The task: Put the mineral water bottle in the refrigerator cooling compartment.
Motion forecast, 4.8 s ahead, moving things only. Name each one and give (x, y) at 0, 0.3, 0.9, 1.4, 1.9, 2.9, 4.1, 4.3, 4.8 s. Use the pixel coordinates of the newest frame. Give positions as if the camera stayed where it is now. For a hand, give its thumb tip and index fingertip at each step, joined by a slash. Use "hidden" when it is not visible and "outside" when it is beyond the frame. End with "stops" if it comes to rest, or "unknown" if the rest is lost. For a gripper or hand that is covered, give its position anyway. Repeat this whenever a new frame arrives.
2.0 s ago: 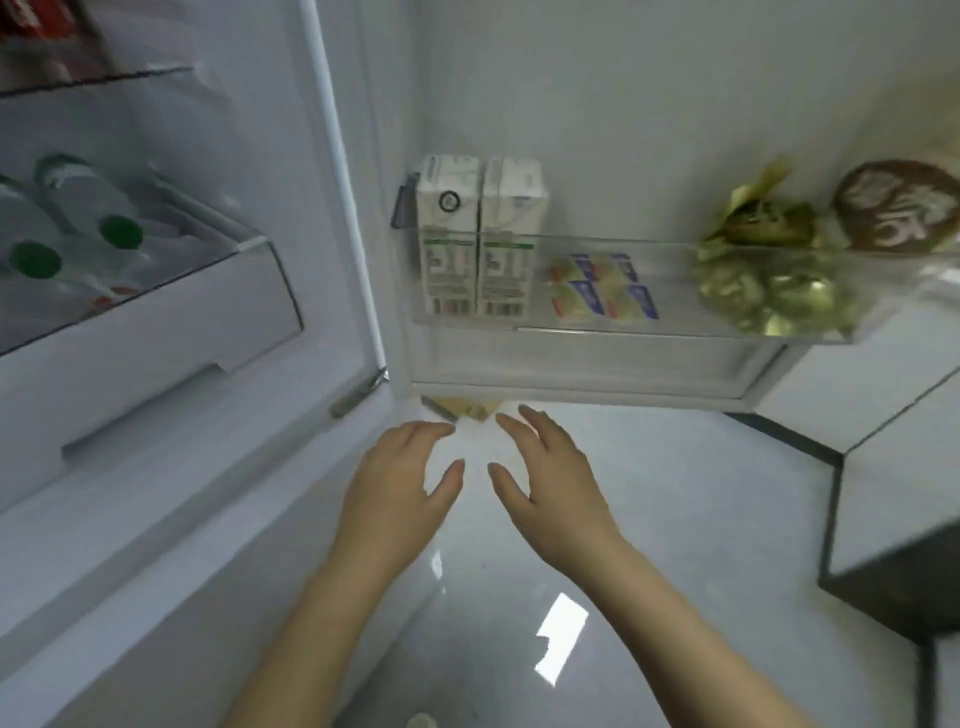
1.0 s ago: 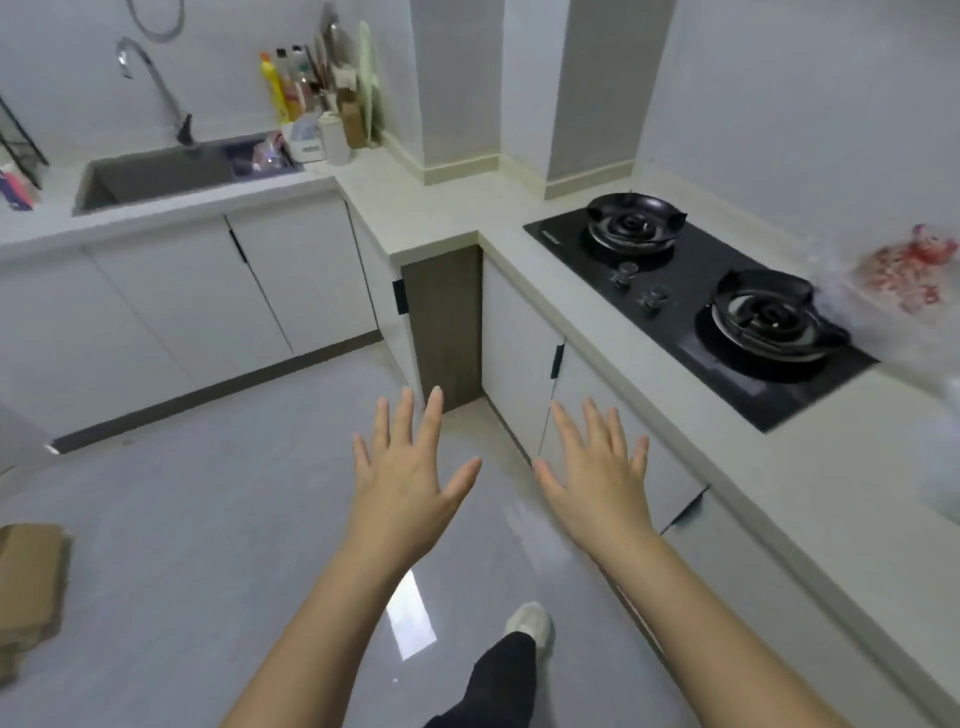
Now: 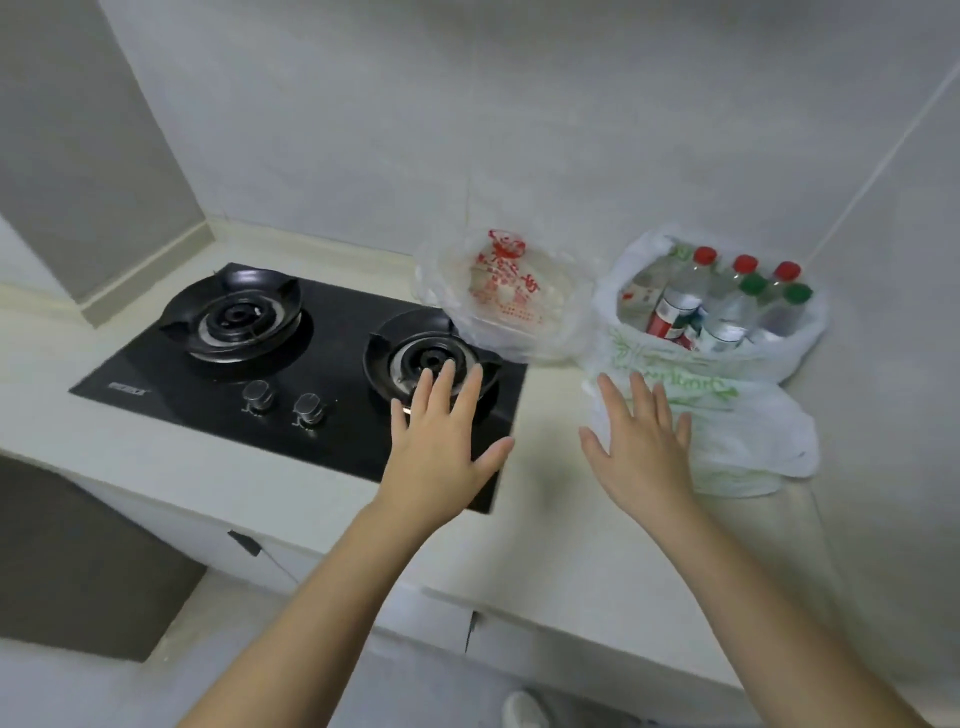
green-capped water bottle: (726, 321) (726, 321) (726, 321) (730, 328) (712, 260) (443, 485) (426, 490) (425, 494) (417, 507)
green-capped water bottle: (773, 323) (773, 323) (764, 332) (759, 339) (758, 280) (548, 440) (526, 443) (528, 442) (525, 449)
left hand: (508, 431)/(473, 360) (630, 346)/(607, 285) (727, 287)/(721, 254) (757, 289)/(742, 276) (738, 207)/(714, 200) (446, 431)/(422, 440) (467, 508)/(387, 478) (471, 509)/(406, 477) (465, 507)/(414, 504)
right hand: (585, 423)/(608, 372) (687, 347)/(713, 306) (772, 299)/(788, 285) (784, 297)/(793, 285) (767, 226)/(777, 225) (528, 396)/(533, 386) (516, 484)/(531, 428) (514, 488)/(525, 433) (501, 487)/(516, 469)

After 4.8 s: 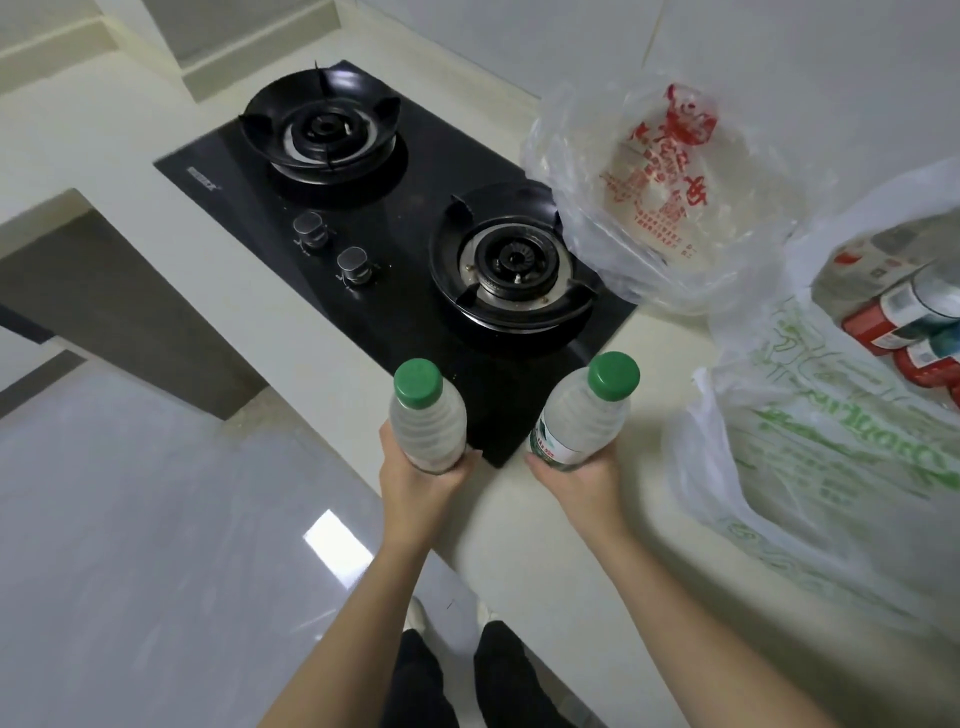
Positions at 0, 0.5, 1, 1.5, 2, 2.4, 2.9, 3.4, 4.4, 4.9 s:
green-capped water bottle: (429, 423) (424, 424) (361, 380) outside hidden hidden hidden hidden hidden hidden
green-capped water bottle: (581, 416) (579, 415) (596, 327) (337, 301) hidden hidden hidden hidden hidden hidden
left hand: (473, 453)/(421, 421) (465, 452)/(430, 428) (453, 419)/(408, 402) (24, 610)/outside unknown
right hand: (528, 448)/(560, 433) (528, 447)/(558, 435) (525, 417)/(567, 369) (285, 483)/(326, 360) unknown

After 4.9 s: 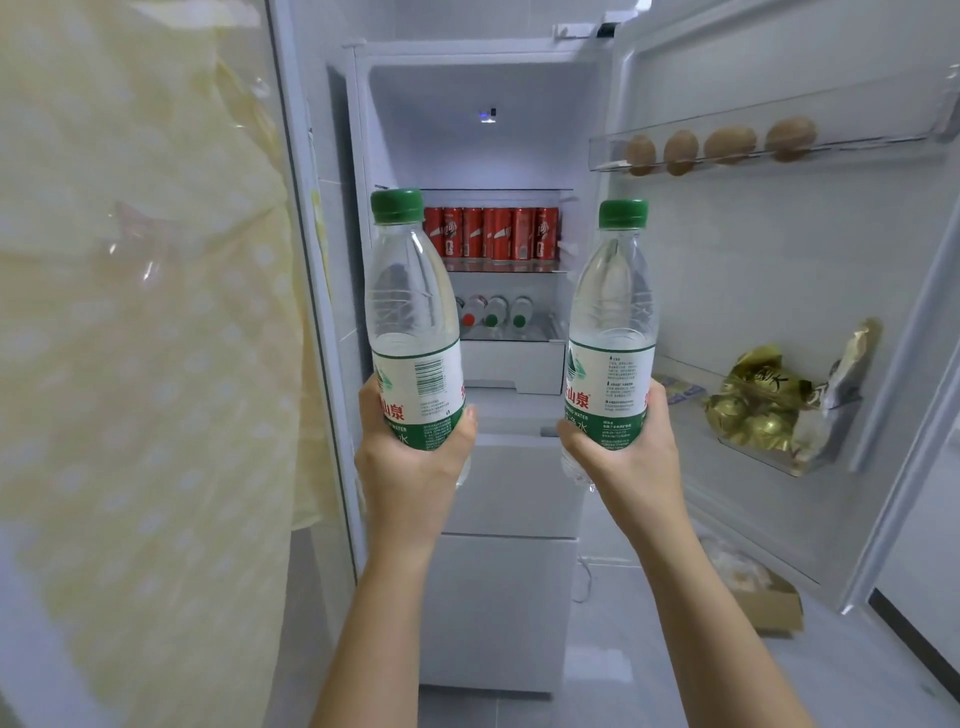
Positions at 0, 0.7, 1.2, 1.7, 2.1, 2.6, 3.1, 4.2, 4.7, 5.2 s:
green-capped water bottle: (414, 333) (418, 282) (431, 302) (448, 324) (452, 346) (453, 358) (447, 337) (450, 350) stops
green-capped water bottle: (609, 338) (518, 289) (511, 307) (512, 323) (502, 349) (500, 357) (491, 346) (508, 290) (517, 298) (523, 303)
left hand: (474, 413)/(414, 375) (447, 333)/(419, 311) (452, 344)/(426, 325) (468, 356)/(443, 340) (469, 375)/(447, 359) (468, 384)/(447, 369) (448, 321)/(436, 311) (462, 313)/(460, 315) stops
right hand: (561, 428)/(604, 381) (498, 346)/(522, 319) (491, 352)/(514, 332) (492, 360)/(515, 342) (483, 382)/(508, 365) (479, 389)/(504, 372) (494, 332)/(515, 316) (523, 266)/(528, 271) (523, 304)/(531, 301) (531, 318)/(541, 306)

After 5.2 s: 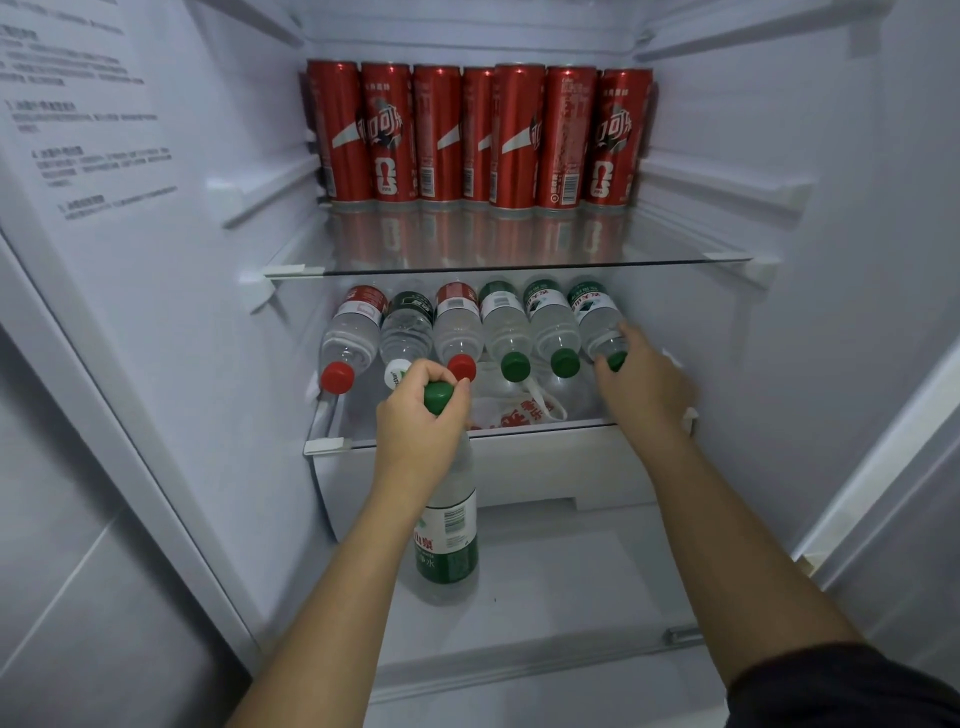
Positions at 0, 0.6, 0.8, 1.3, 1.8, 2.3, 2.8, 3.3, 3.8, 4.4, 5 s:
green-capped water bottle: (446, 495) (445, 497) (447, 496) (449, 492) (580, 404) (628, 340) (605, 309) (593, 288) (593, 290) (591, 283) (594, 281)
left hand: (462, 379)/(458, 389) (465, 389)/(458, 387) (476, 435)/(457, 406) (483, 518)/(453, 473) (585, 461)/(557, 393) (584, 342)/(604, 275) (567, 371)/(549, 319) (565, 363)/(549, 313) (561, 371)/(549, 309) (560, 367)/(536, 312) (565, 363)/(539, 311)
right hand: (607, 353)/(624, 320) (600, 354)/(626, 312) (557, 344)/(580, 305) (421, 409)/(455, 415) (635, 322)/(660, 364) (661, 364)/(643, 353) (627, 329)/(629, 302) (596, 314)/(607, 295) (602, 311)/(611, 297) (604, 313)/(609, 288) (604, 318)/(608, 285)

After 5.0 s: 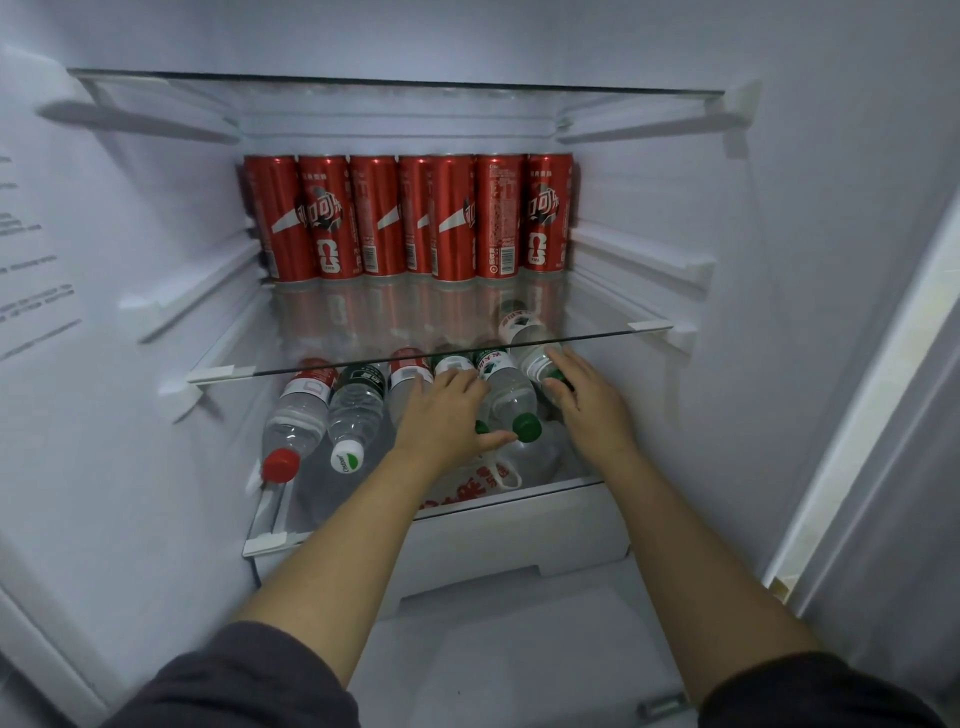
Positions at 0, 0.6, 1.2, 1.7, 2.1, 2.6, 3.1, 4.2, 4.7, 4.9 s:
left hand: (514, 429)/(486, 377) (551, 553)/(522, 485) outside unknown
right hand: (549, 381)/(551, 348) (599, 561)/(619, 503) outside unknown

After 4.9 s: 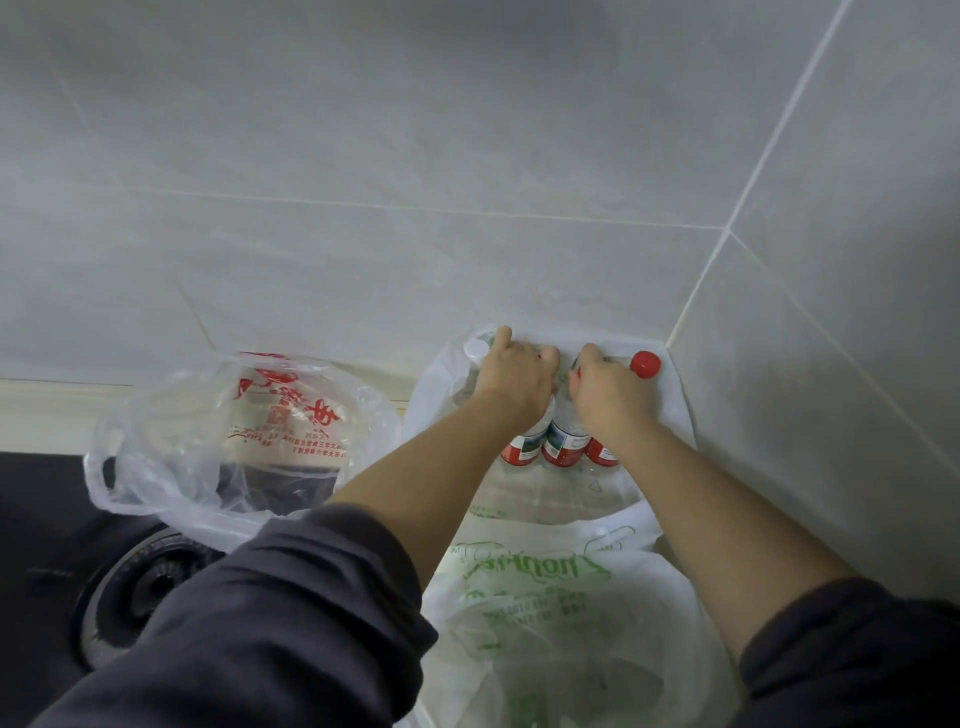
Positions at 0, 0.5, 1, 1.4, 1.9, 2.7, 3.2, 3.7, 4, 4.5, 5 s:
red-capped water bottle: (528, 420) (494, 443) outside outside outside outside outside outside outside hidden hidden
red-capped water bottle: (567, 420) (588, 413) (245, 525) outside outside outside outside outside (144, 718) hidden hidden
left hand: (546, 374)/(530, 354) (518, 348)/(488, 350) outside outside outside outside outside outside outside unknown
right hand: (576, 365)/(591, 365) (569, 324)/(587, 325) (163, 348)/(239, 356) outside outside outside outside outside outside unknown

